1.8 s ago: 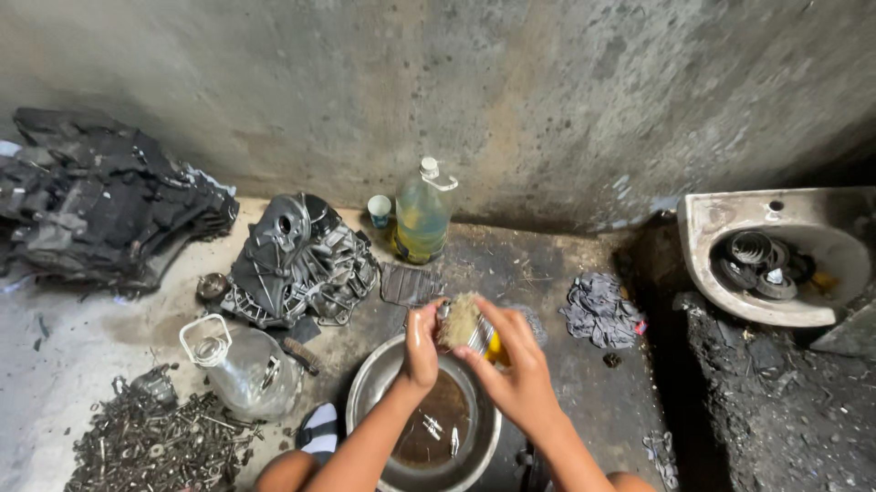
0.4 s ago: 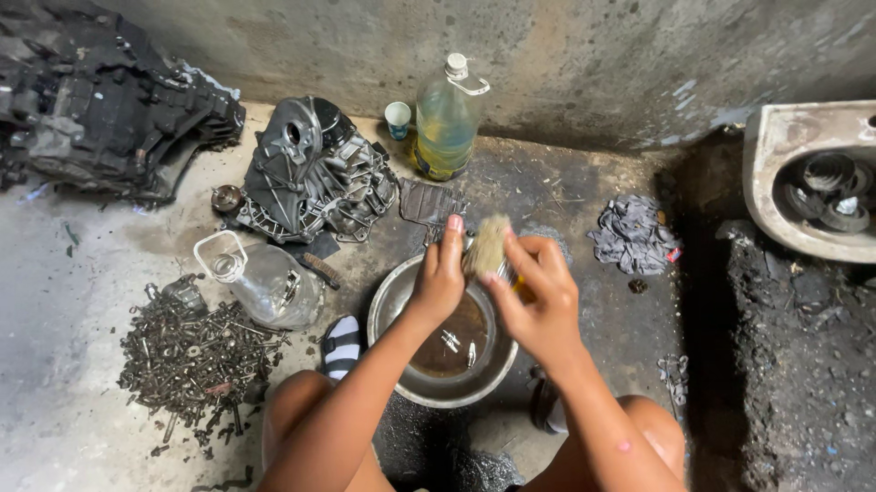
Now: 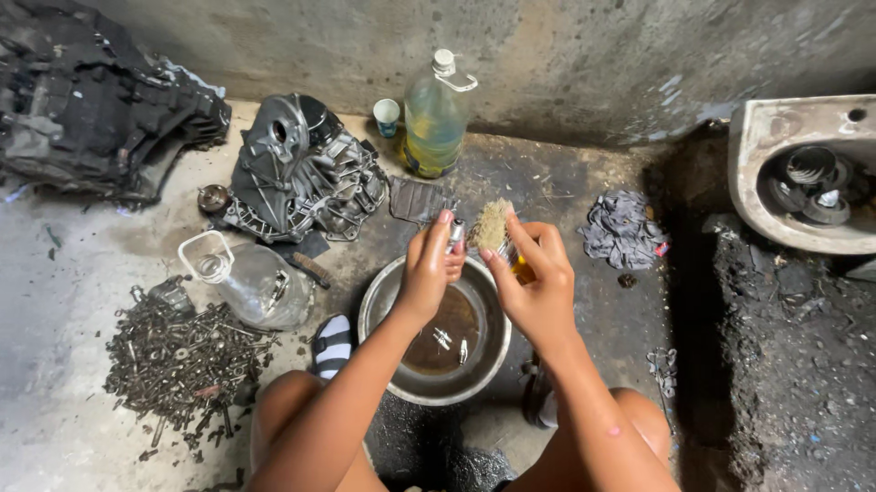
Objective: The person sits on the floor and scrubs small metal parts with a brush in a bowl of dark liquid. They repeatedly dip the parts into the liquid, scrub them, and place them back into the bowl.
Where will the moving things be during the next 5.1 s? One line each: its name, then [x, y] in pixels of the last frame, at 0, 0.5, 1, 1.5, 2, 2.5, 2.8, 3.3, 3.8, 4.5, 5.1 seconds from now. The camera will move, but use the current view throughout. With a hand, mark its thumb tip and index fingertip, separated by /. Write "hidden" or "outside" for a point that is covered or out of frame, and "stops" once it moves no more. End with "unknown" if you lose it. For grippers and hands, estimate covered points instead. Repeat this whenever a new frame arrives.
yellow-handled paintbrush: [504, 246] [479, 264] [458, 254] [488, 258] [537, 237] [502, 245] [489, 251] [501, 237] [478, 257] [484, 254] [498, 243]
spark plug: [454, 234] [449, 228] [418, 207] [461, 218] [459, 203] [464, 210] [456, 223] [437, 224] [440, 228] [455, 210] [454, 238]
left hand: [441, 223]/[450, 238] [446, 227]/[456, 229] [433, 216]/[434, 221] [451, 219]/[473, 221] [465, 216]/[467, 195] [451, 219]/[464, 215] [435, 218]/[451, 239] [431, 241]/[427, 217] [419, 224]/[440, 218] [442, 231]/[449, 214] [443, 221]/[453, 241]
right hand: [479, 263]/[498, 220] [472, 277]/[499, 227] [627, 216]/[530, 200] [468, 274]/[497, 228] [523, 245]/[539, 218] [492, 264]/[515, 223] [483, 264]/[505, 223] [482, 263]/[498, 224] [480, 266]/[493, 231] [474, 272]/[491, 232] [489, 259]/[509, 223]

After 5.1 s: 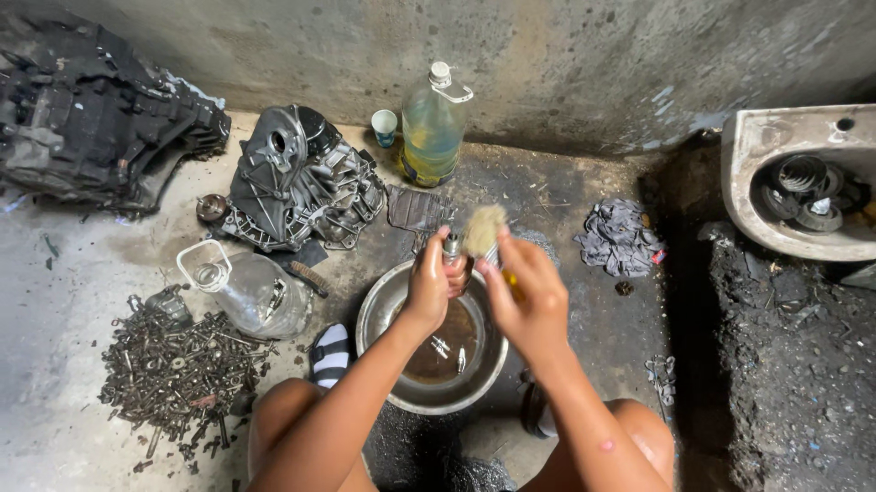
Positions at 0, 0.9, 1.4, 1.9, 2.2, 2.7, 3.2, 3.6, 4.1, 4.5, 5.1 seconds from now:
yellow-handled paintbrush: [493, 251] [494, 246] [477, 268] [482, 266] [490, 261] [487, 265] [504, 254] [494, 245] [496, 252] [490, 248] [509, 234]
spark plug: [450, 247] [464, 231] [449, 241] [446, 246] [462, 232] [453, 237] [452, 237] [458, 228] [458, 236] [451, 221] [459, 232]
left hand: [439, 230]/[449, 250] [447, 228]/[458, 233] [442, 242]/[440, 216] [431, 227]/[446, 239] [447, 227]/[459, 231] [438, 230]/[447, 219] [444, 227]/[454, 239] [447, 220]/[465, 231] [447, 226]/[458, 246] [446, 220]/[463, 225] [446, 226]/[462, 224]
right hand: [484, 268]/[503, 232] [486, 270]/[500, 237] [474, 278]/[491, 240] [475, 281]/[488, 246] [476, 276]/[496, 240] [480, 277]/[495, 244] [497, 267]/[513, 235] [483, 264]/[500, 229] [483, 268]/[500, 234] [479, 266]/[495, 229] [487, 256]/[508, 220]

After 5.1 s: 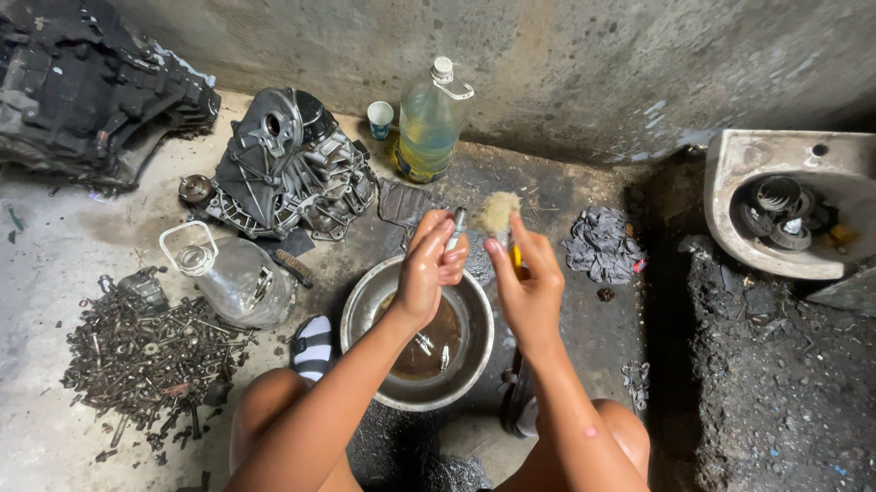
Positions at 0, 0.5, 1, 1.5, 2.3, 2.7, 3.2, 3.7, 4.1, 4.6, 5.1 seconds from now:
yellow-handled paintbrush: [506, 234] [475, 252] [483, 238] [495, 234] [493, 238] [486, 245] [502, 229] [482, 253] [482, 247] [478, 239] [493, 235]
spark plug: [456, 228] [444, 229] [450, 223] [457, 234] [449, 224] [454, 219] [452, 225] [440, 226] [436, 224] [437, 234] [441, 230]
left hand: [443, 222]/[459, 221] [439, 223]/[457, 223] [439, 222]/[451, 223] [451, 225]/[462, 226] [431, 224]/[449, 229] [442, 224]/[460, 225] [442, 218]/[448, 241] [427, 227]/[443, 241] [427, 219]/[440, 244] [432, 222]/[434, 256] [435, 225]/[437, 255]
right hand: [483, 255]/[506, 220] [468, 266]/[495, 224] [480, 257]/[501, 217] [478, 259]/[505, 217] [480, 258]/[507, 215] [481, 259]/[512, 216] [482, 256]/[511, 215] [472, 265]/[499, 226] stops

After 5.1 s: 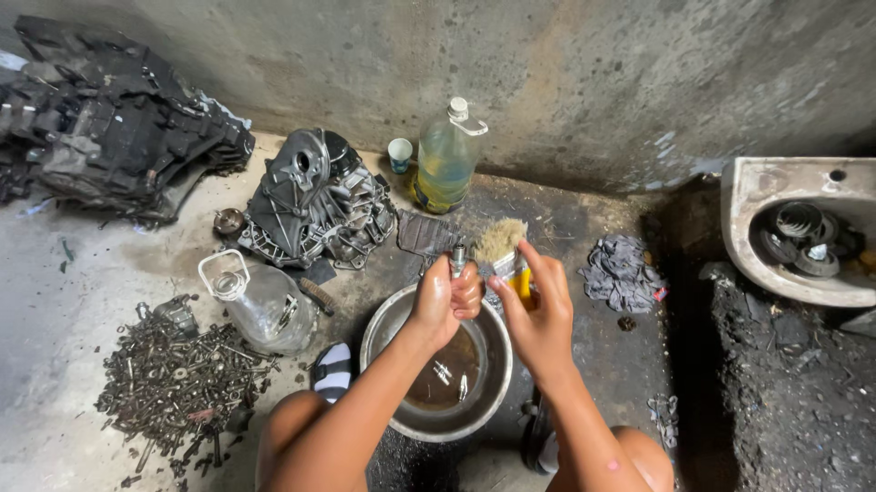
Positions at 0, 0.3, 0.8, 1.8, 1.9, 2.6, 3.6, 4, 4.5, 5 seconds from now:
yellow-handled paintbrush: [508, 261] [504, 263] [497, 274] [487, 280] [503, 263] [509, 262] [507, 275] [500, 279] [493, 274] [521, 258]
right hand: [488, 288]/[513, 246] [485, 287]/[511, 249] [488, 290]/[512, 253] [479, 295]/[506, 256] [483, 291]/[513, 252] [496, 283]/[522, 247] [486, 294]/[516, 257] [486, 294]/[516, 259] [488, 284]/[507, 250] [503, 275]/[523, 243]

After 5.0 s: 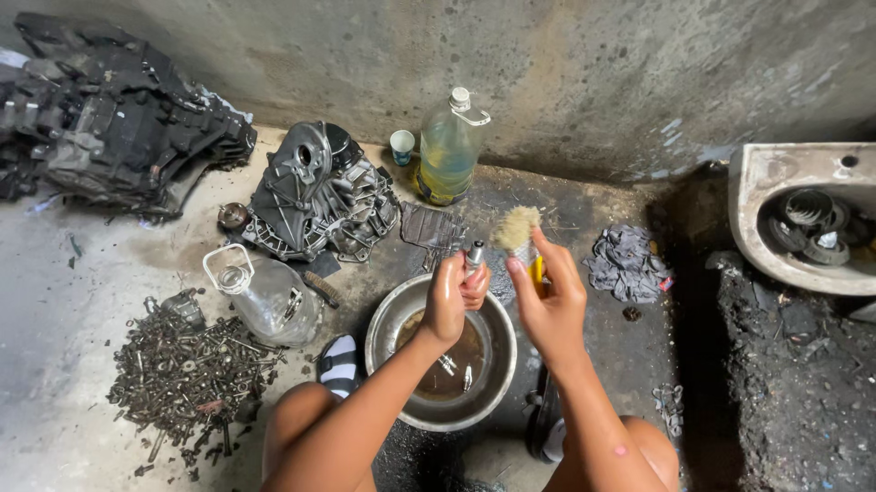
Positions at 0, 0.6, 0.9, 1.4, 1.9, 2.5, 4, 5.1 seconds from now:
yellow-handled paintbrush: [524, 249] [505, 254] [495, 267] [508, 251] [497, 274] [487, 274] [495, 276] [494, 266]
spark plug: [474, 257] [462, 234] [466, 237] [466, 250] [457, 247] [455, 252] [461, 234] [465, 241]
left hand: [457, 254]/[463, 283] [446, 234]/[462, 253] [446, 243]/[462, 252] [450, 240]/[462, 270] [443, 244]/[455, 268] [445, 246]/[465, 249] [447, 237]/[465, 239] [453, 229]/[467, 248]
right hand: [507, 267]/[527, 233] [497, 272]/[516, 237] [490, 277]/[511, 242] [494, 272]/[515, 242] [500, 284]/[512, 255] [481, 287]/[502, 253] [482, 294]/[505, 258] [491, 277]/[501, 251]

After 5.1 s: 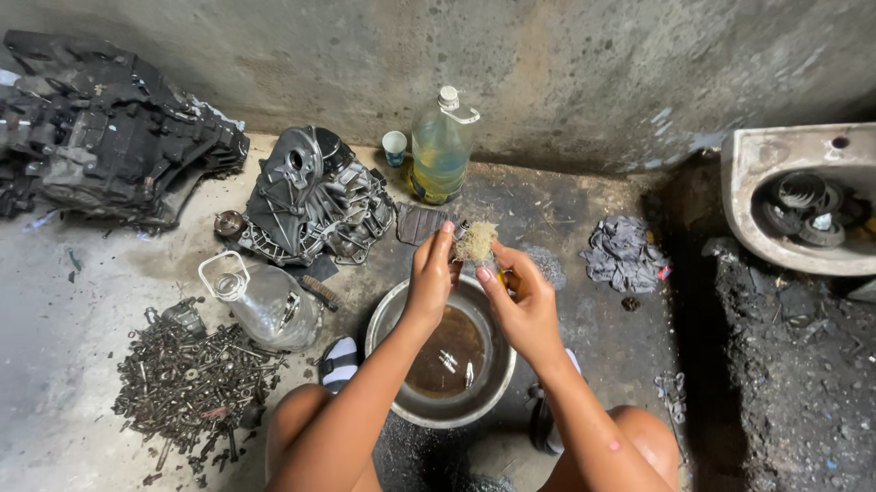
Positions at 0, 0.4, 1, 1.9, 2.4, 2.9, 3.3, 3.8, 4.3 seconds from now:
yellow-handled paintbrush: [486, 261] [479, 269] [481, 267] [490, 250] [484, 274] [517, 245] [531, 234] [558, 240] [584, 258]
spark plug: [457, 238] [447, 242] [451, 243] [448, 239] [450, 248] [455, 248] [214, 238] hidden hidden
left hand: [445, 227]/[460, 245] [439, 234]/[444, 243] [440, 235]/[454, 246] [437, 228]/[451, 252] [432, 238]/[442, 253] [447, 244]/[438, 256] [238, 253]/[232, 252] [226, 268]/[213, 260] [392, 271]/[380, 265]
right hand: [483, 273]/[492, 246] [472, 276]/[489, 247] [477, 277]/[495, 242] [476, 268]/[497, 236] [478, 277]/[495, 246] [505, 259]/[520, 231] [520, 244]/[537, 219] [544, 249]/[566, 226] [567, 268]/[590, 248]

